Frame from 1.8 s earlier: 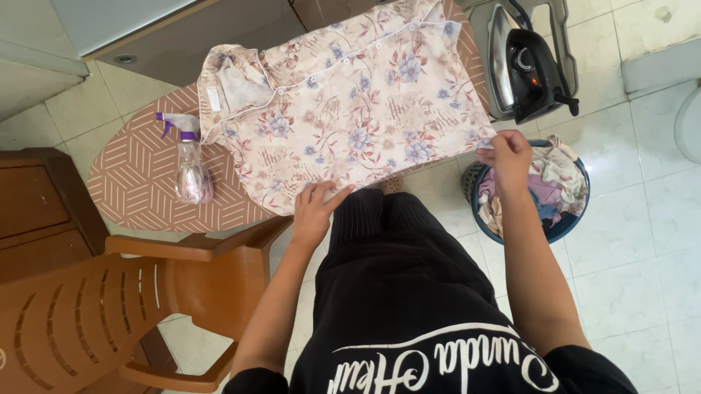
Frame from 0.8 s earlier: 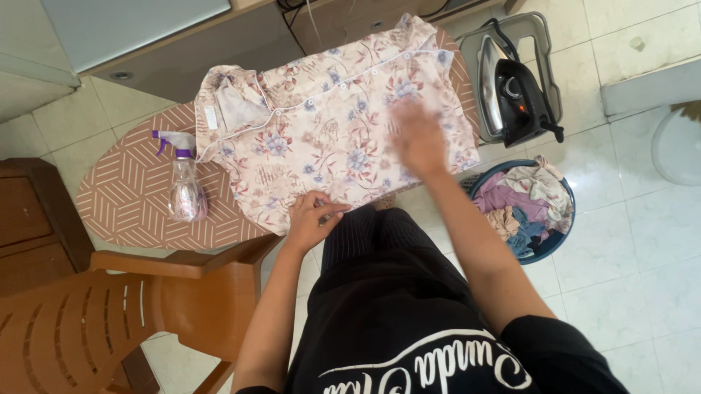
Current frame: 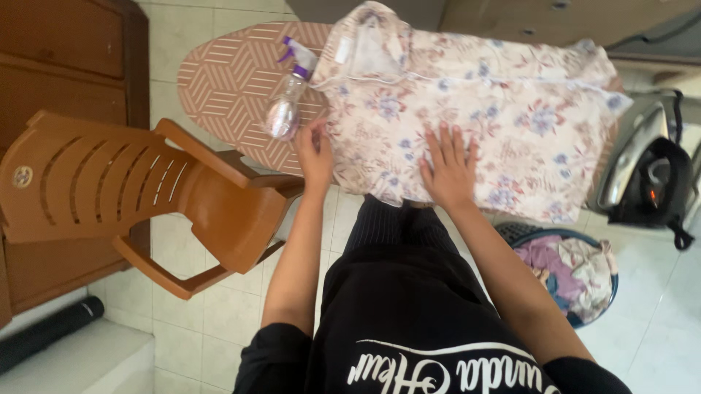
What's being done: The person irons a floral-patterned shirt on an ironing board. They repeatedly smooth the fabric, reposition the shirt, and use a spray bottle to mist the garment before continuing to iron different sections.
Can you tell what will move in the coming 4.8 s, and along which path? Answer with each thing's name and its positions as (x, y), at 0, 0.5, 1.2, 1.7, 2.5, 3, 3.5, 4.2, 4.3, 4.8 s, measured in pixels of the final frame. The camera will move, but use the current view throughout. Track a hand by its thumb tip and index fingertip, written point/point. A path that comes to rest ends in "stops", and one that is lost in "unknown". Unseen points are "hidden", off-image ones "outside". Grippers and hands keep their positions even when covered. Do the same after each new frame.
clear spray bottle with purple trigger: (288, 96) (288, 96) (288, 96) (293, 104) (252, 99) (264, 101) stops
left hand: (325, 130)/(325, 122) (337, 57)/(340, 32) (321, 40)/(323, 22) (312, 44)/(289, 23) (273, 115)/(242, 82) (343, 97)/(352, 84) (373, 96)/(380, 82) (393, 95)/(395, 87) (395, 91)/(394, 87) (399, 100)/(400, 88)
right hand: (422, 161)/(430, 131) (408, 137)/(417, 112) (430, 128)/(456, 110) (429, 126)/(451, 106) (429, 128)/(450, 107) (433, 128)/(444, 113) (434, 128)/(443, 113) (448, 133)/(458, 117) (480, 135)/(495, 119) (658, 189)/(696, 178)

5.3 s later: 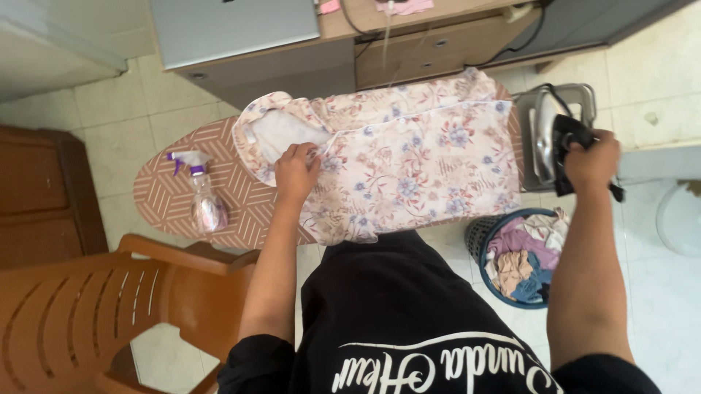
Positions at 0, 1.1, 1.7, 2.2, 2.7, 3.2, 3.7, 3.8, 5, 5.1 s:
floral-patterned shirt: (389, 156) (386, 143) (390, 139) (389, 142) (388, 142) (389, 140) (387, 137) (388, 138) (394, 133) (394, 132)
black and silver clothes iron: (566, 148) (346, 152) (335, 154) (331, 149) (302, 148) (307, 150) (316, 147) (306, 150) (336, 140) (345, 145)
left hand: (320, 158)/(315, 148) (298, 150)/(293, 152) (296, 165)/(287, 149) (289, 167)/(283, 152) (286, 168)/(280, 156) (284, 169)/(281, 159) (279, 171)/(279, 166) (279, 170)/(278, 165) (276, 166)/(269, 157) (270, 160)/(266, 151)
right hand: (576, 147)/(593, 136) (355, 149)/(377, 143) (344, 158)/(365, 154) (342, 150)/(364, 151) (315, 152)/(335, 146) (322, 155)/(342, 149) (329, 150)/(349, 145) (319, 155)/(339, 147) (344, 145)/(364, 138) (354, 146)/(375, 140)

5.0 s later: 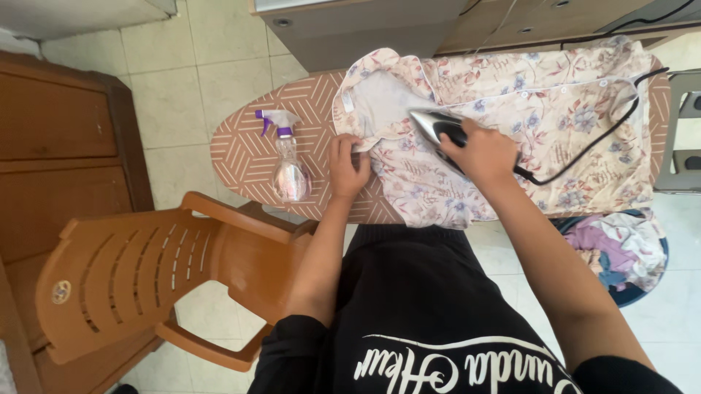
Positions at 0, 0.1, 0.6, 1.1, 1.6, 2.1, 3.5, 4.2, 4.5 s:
floral-patterned shirt: (498, 129) (501, 129) (489, 126) (495, 127) (486, 126) (486, 132) (475, 124) stops
black and silver clothes iron: (446, 136) (455, 143) (470, 150) (445, 142) (437, 137) (411, 118) (427, 137) (473, 155) (460, 145)
left hand: (361, 152)/(357, 143) (358, 147)/(355, 136) (381, 81)/(389, 52) (387, 84)/(376, 84) (378, 86)/(368, 85) (360, 93)/(353, 90) (356, 96)/(361, 78) (396, 94)/(396, 90) (397, 87)/(386, 80)
right hand: (442, 138)/(463, 132) (454, 141)/(476, 136) (473, 146)/(494, 150) (446, 137)/(467, 141) (436, 131)/(458, 139) (406, 119)/(430, 119) (428, 132)/(453, 140) (475, 150)/(499, 164) (460, 143)/(485, 153)

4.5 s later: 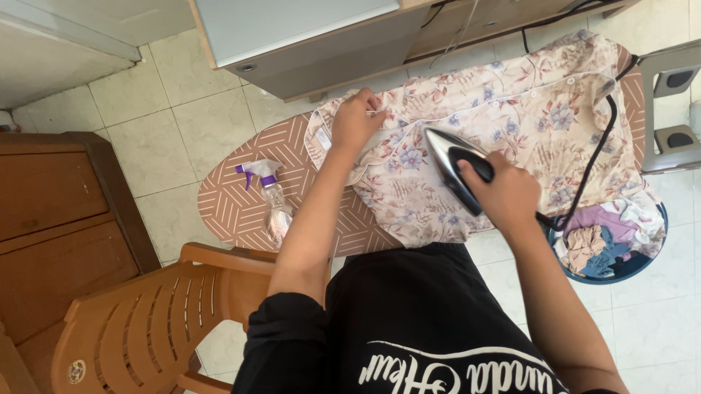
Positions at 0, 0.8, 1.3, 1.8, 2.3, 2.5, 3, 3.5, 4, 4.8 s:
floral-patterned shirt: (476, 136) (476, 138) (475, 142) (473, 140) (482, 141) (491, 136) (478, 150) (475, 147) (491, 156) (504, 159)
black and silver clothes iron: (460, 165) (407, 139) (403, 135) (389, 136) (401, 129) (419, 134) (530, 191) (543, 184) (599, 194) (538, 201)
left hand: (386, 114)/(374, 109) (348, 119)/(339, 120) (340, 122)/(335, 117) (337, 120)/(332, 117) (338, 118)/(334, 115) (339, 118)/(334, 115) (347, 163)/(335, 154) (406, 215)/(390, 217) (407, 234)/(398, 234) (411, 241)/(404, 239)
right hand: (460, 164)/(486, 169) (404, 143)/(428, 139) (400, 139)/(423, 131) (385, 144)/(408, 135) (396, 131)/(420, 127) (417, 131)/(442, 125) (528, 192)/(552, 181) (542, 184)/(562, 177) (603, 199)/(621, 183) (540, 216)/(553, 195)

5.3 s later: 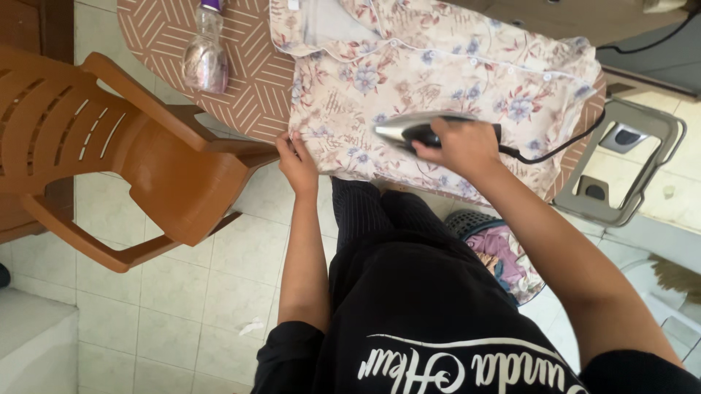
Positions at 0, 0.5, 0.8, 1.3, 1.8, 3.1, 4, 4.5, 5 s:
floral-patterned shirt: (429, 93) (432, 84) (437, 83) (432, 84) (437, 78) (425, 79) (451, 91) stops
black and silver clothes iron: (422, 135) (397, 119) (381, 119) (369, 108) (380, 113) (364, 86) (402, 98) (389, 98) (375, 96)
left hand: (297, 135)/(293, 134) (298, 136)/(294, 137) (297, 137)/(295, 136) (294, 125)/(285, 121) (297, 55)/(313, 43) (279, 50)/(289, 41) (293, 32)/(300, 37) (303, 28)/(302, 22) (323, 21)/(315, 12)
right hand: (417, 147)/(444, 136) (393, 132)/(414, 119) (374, 130)/(399, 115) (364, 119)/(387, 106) (373, 126)/(397, 115) (360, 90)/(387, 88) (395, 100)/(421, 101) (383, 103)/(409, 102) (365, 101)/(389, 98)

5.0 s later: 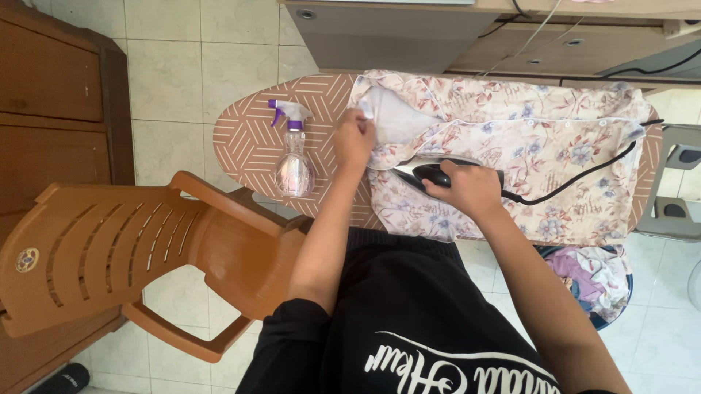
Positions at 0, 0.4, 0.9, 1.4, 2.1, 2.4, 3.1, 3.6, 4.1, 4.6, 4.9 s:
black and silver clothes iron: (434, 176) (428, 174) (427, 172) (430, 171) (431, 174) (431, 174) (463, 187) (463, 186) (461, 184) (449, 175) (438, 171)
left hand: (372, 121)/(363, 115) (363, 89)/(349, 69) (374, 61)/(373, 61) (377, 58)/(369, 46) (368, 96)/(349, 97) (353, 101)/(343, 97) (377, 152)/(377, 142) (377, 157)/(376, 149) (378, 150)/(382, 146) (389, 147)/(386, 144) (384, 149)/(372, 146)
right hand: (426, 183)/(447, 175) (423, 182)/(445, 175) (422, 181)/(445, 173) (423, 182)/(445, 172) (423, 182)/(445, 174) (426, 183)/(447, 175) (460, 193)/(484, 191) (461, 193)/(483, 190) (457, 189)/(481, 187) (446, 180)/(469, 178) (434, 176)/(460, 173)

